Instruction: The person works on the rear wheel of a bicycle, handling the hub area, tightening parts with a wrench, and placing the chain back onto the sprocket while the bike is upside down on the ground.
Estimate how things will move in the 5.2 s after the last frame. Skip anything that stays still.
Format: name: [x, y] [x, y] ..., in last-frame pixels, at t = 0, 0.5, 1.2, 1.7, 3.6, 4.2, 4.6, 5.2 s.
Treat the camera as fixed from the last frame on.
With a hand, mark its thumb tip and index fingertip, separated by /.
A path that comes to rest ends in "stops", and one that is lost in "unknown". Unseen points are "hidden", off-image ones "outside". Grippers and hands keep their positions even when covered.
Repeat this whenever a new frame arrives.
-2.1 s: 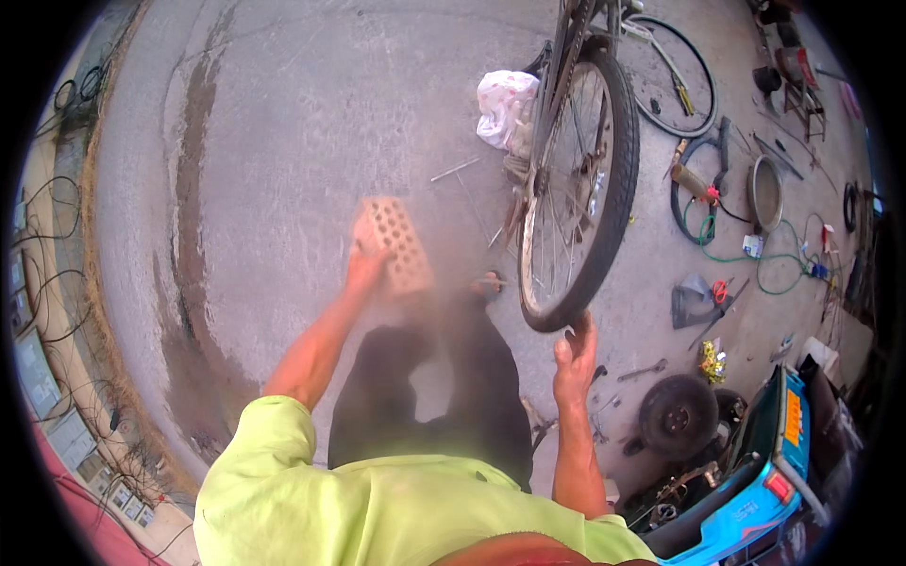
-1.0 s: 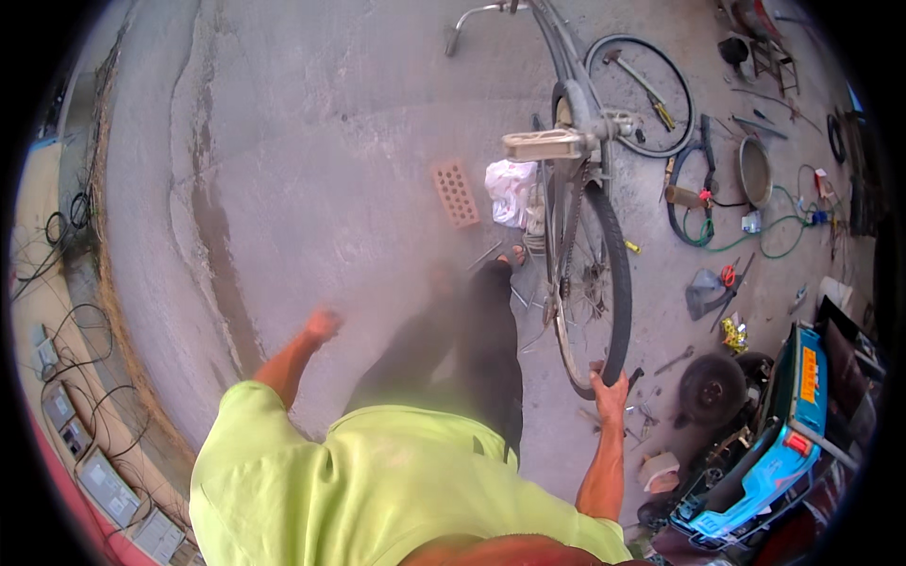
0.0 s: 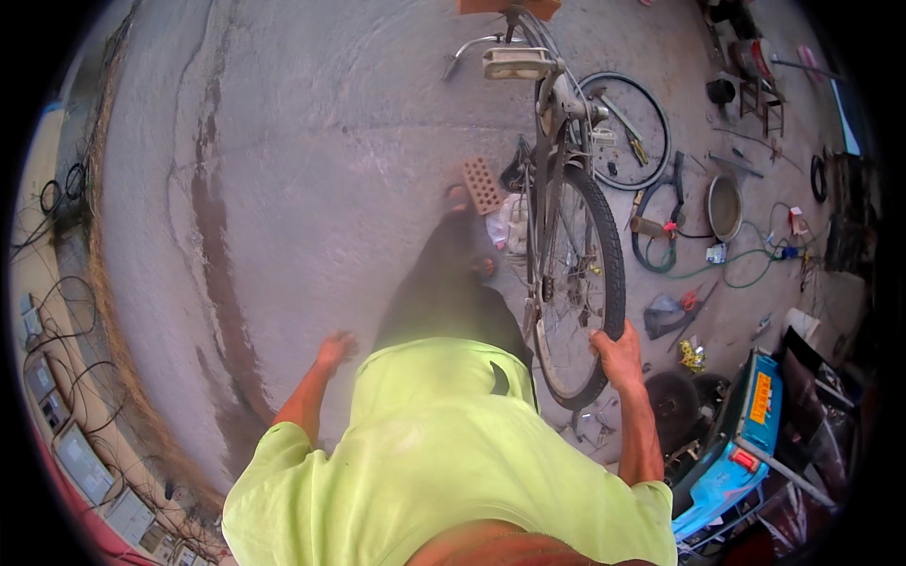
grey bicycle with black tires: [562, 191] [543, 198] [518, 219] [518, 219] [516, 236] [509, 236] [500, 243] [499, 241]
left hand: [351, 336]/[350, 333] [347, 325]/[347, 326] [378, 276]/[374, 277] [403, 374]/[392, 366] [539, 368]/[534, 365] [542, 369]/[537, 365] [535, 368]/[527, 364] [537, 365]/[536, 363]
right hand: [594, 332]/[599, 324] [566, 329]/[573, 321] [599, 386]/[600, 379] [509, 416]/[512, 405] [550, 175]/[556, 165] [548, 154]/[542, 153] [539, 185]/[534, 180] [549, 148]/[557, 136]

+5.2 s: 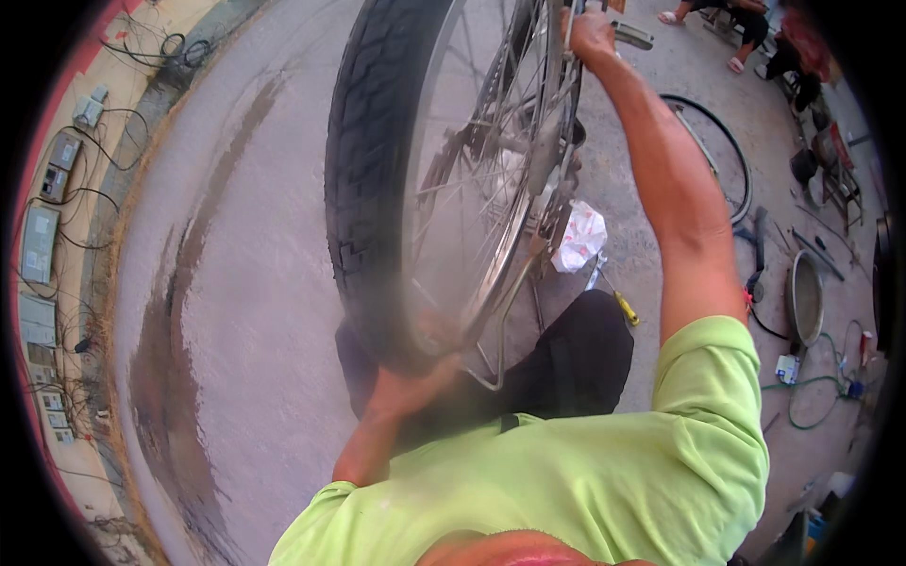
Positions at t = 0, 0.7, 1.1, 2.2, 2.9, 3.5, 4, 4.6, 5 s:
grey bicycle with black tires: [481, 149] [470, 147] [465, 139] [476, 130] [485, 136] [517, 142] [511, 148] [517, 169] [574, 130]
left hand: [449, 358]/[443, 342] [426, 359]/[416, 341] [424, 357]/[411, 343] [432, 351]/[419, 340] [438, 348]/[428, 331] [440, 360]/[433, 338] [435, 360]/[431, 336] [442, 368]/[435, 343] [459, 375]/[443, 337]
right hand: [563, 7]/[581, 18] [544, 17]/[554, 25] [561, 7]/[558, 14] [633, 15]/[636, 10] [550, 36]/[549, 41] [554, 27]/[554, 21] [553, 28]/[553, 20] [560, 25]/[557, 23] [586, 22]/[582, 24]

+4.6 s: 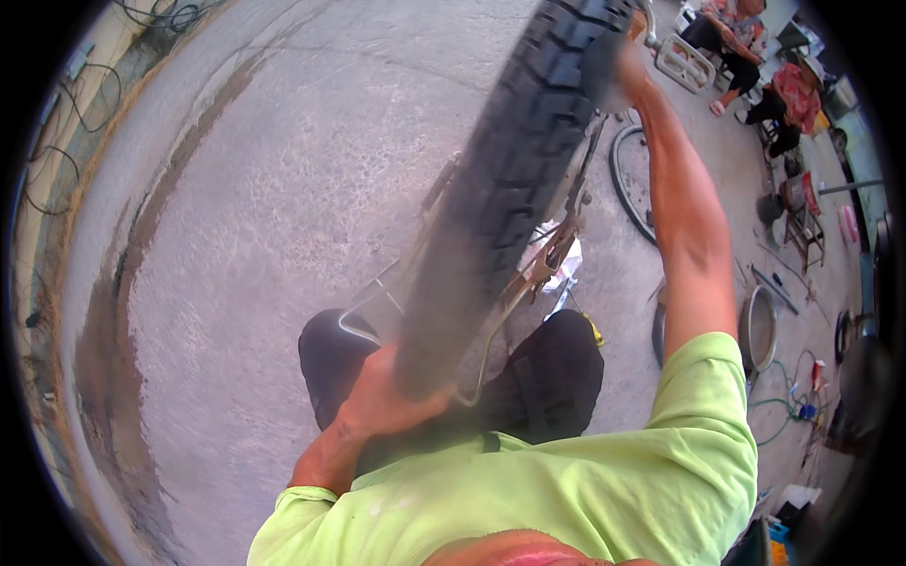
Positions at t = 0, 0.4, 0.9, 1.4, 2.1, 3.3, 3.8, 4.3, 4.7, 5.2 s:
grey bicycle with black tires: [521, 184] [569, 156] [554, 152] [571, 160] [517, 157] [512, 161] [517, 156] [516, 157] [511, 155] [505, 153]
left hand: [444, 388]/[442, 362] [467, 398]/[455, 358] [468, 399]/[455, 351] [476, 380]/[459, 351] [427, 354]/[419, 337] [409, 358]/[397, 335] [411, 359]/[398, 339] [421, 363]/[404, 340] stops
right hand: [595, 51]/[589, 47] [619, 53]/[612, 54] [625, 45]/[618, 51] [633, 49]/[625, 53] [589, 79]/[565, 87] [596, 79]/[571, 97] [593, 80]/[568, 97] [586, 83]/[563, 103] stops

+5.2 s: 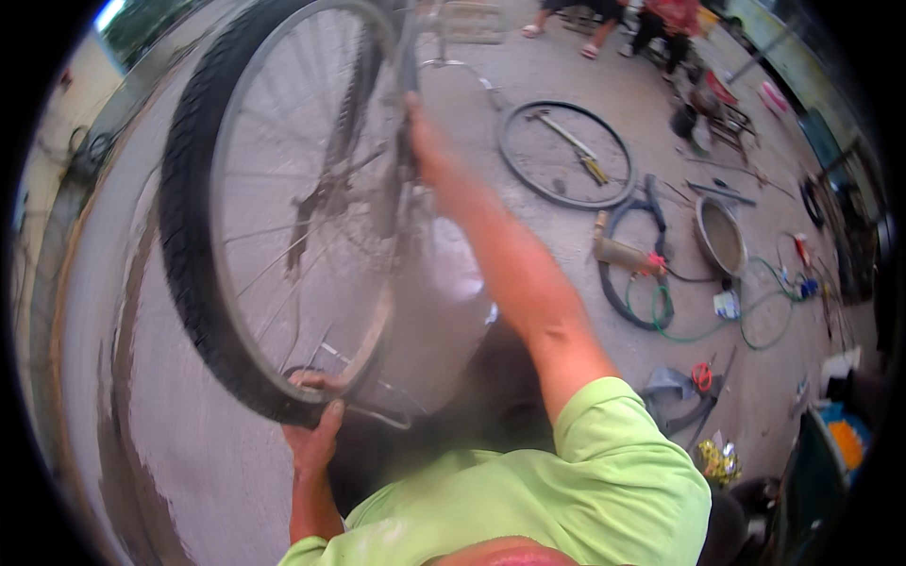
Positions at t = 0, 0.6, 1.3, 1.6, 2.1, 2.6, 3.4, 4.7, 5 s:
grey bicycle with black tires: [347, 195] [360, 192] [358, 199] [355, 193] [351, 185] [350, 188] [411, 142] [417, 184] [335, 222]
left hand: [336, 405]/[316, 381] [348, 396]/[329, 382] [350, 404]/[330, 379] [347, 406]/[323, 378] [337, 408]/[311, 378] [329, 417]/[296, 381] [351, 425]/[330, 382] [348, 432]/[322, 379] [348, 412]/[306, 365]
right hand: [412, 96]/[404, 124] [419, 94]/[410, 122] [419, 93]/[403, 124] [417, 96]/[409, 125] [403, 95]/[400, 128] [403, 95]/[394, 126] [448, 80]/[416, 95] [433, 77]/[414, 96] [454, 130]/[442, 144]

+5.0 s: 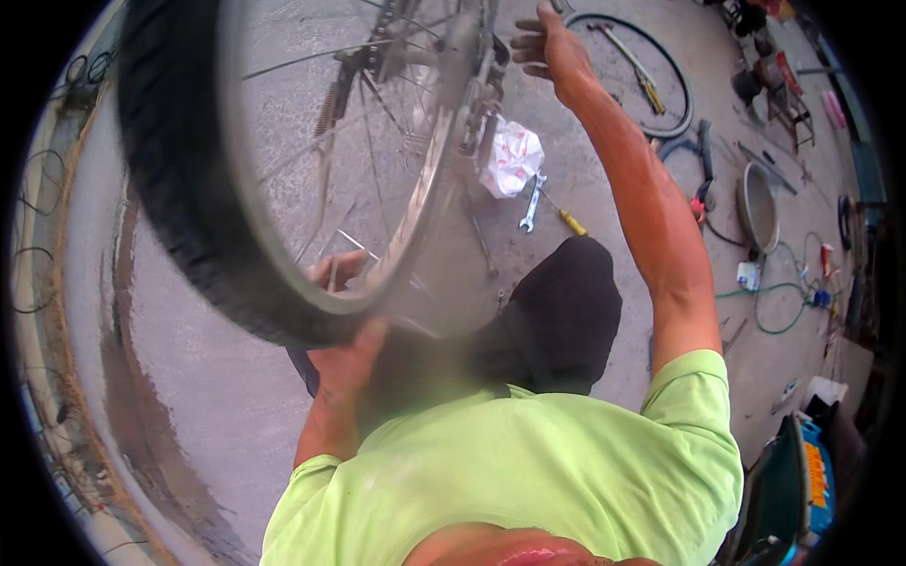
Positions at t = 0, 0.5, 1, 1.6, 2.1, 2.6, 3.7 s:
grey bicycle with black tires: [396, 78] [450, 130] [419, 92] [383, 54] [383, 54] [482, 10] [531, 45]
long dark offset ring wrench: [481, 241] [481, 241] [491, 236] [716, 108] [36, 268] [189, 150] [322, 108]
left hand: [382, 321]/[332, 258] [365, 311]/[325, 268] [371, 313]/[335, 274] [219, 341]/[221, 242] unknown
right hand: [538, 11]/[515, 24] [521, 236]/[528, 236] [488, 267]/[495, 265] [669, 231]/[656, 200] unknown

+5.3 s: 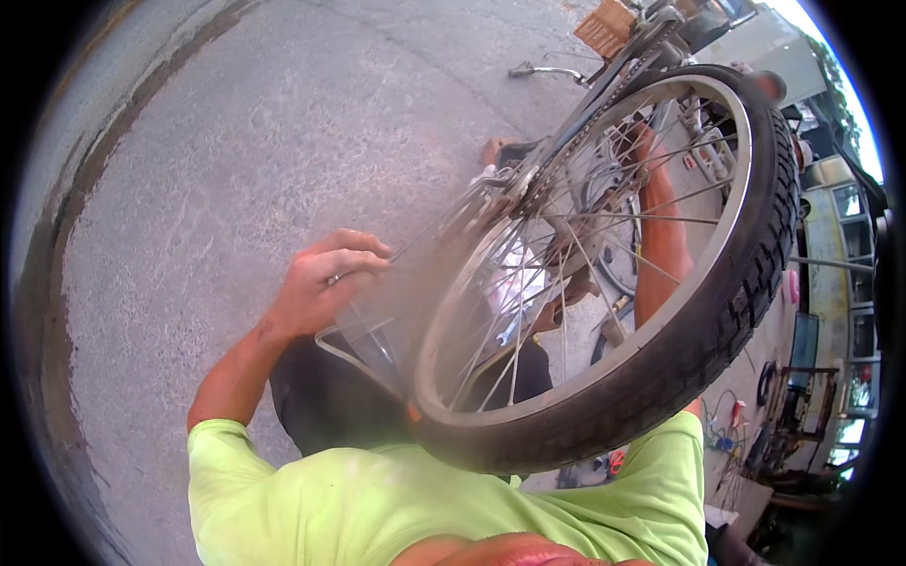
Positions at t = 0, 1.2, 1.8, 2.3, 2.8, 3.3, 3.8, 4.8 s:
long dark offset ring wrench: [418, 246] [424, 235] [529, 121] [429, 232] [502, 162] [451, 168] [457, 199] [539, 116]
left hand: [369, 273]/[382, 253] [367, 276]/[377, 254] [552, 78]/[555, 68] [368, 269]/[381, 244] [492, 138]/[496, 126] [446, 169]/[469, 149] [424, 216]/[428, 201] [577, 23]/[568, 14]

